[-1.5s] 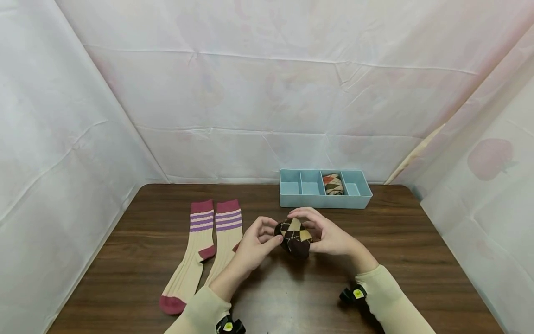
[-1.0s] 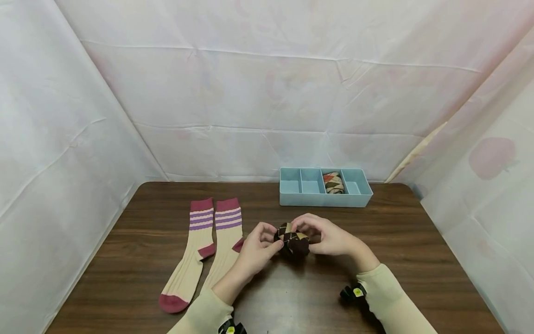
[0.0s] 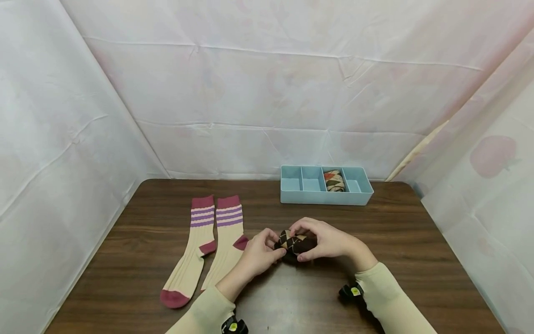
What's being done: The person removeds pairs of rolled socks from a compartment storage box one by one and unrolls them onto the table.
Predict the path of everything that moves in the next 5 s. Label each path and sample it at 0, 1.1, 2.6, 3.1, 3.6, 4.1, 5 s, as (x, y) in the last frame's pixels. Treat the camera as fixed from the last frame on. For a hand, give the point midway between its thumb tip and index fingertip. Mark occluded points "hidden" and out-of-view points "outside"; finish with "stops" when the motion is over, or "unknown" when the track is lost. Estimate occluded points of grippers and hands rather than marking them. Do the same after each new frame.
left hand: (281, 250) (282, 251) (284, 255) (286, 258) stops
right hand: (293, 248) (294, 244) (300, 233) (300, 234) (300, 237) (300, 244) (305, 223)

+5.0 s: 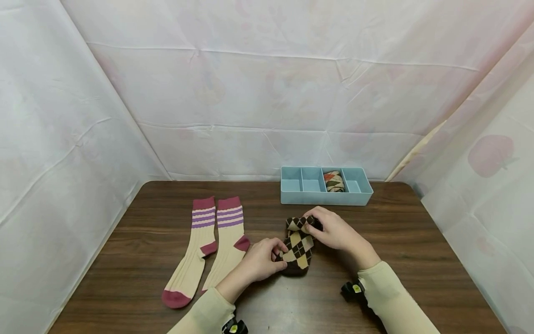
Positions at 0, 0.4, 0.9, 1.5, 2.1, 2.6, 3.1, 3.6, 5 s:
brown argyle sock: (299, 247) (301, 247) (302, 248) (301, 247) (303, 254) (302, 262) stops
left hand: (286, 261) (288, 267) (288, 268) (286, 268) (288, 276) (287, 286) stops
right hand: (305, 223) (309, 218) (308, 226) (309, 231) (310, 238) (311, 241) (312, 223) stops

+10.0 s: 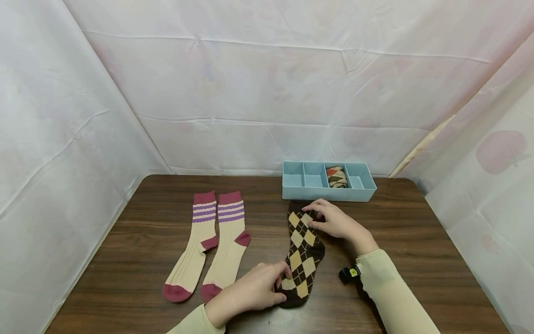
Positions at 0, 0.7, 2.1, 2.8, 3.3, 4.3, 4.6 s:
brown argyle sock: (303, 253) (302, 254) (267, 243) (267, 245) stops
left hand: (287, 292) (289, 290) (247, 272) (247, 278) (247, 279) (247, 271) (251, 243)
right hand: (305, 218) (304, 217) (274, 213) (274, 221) (273, 221) (277, 221) (286, 219)

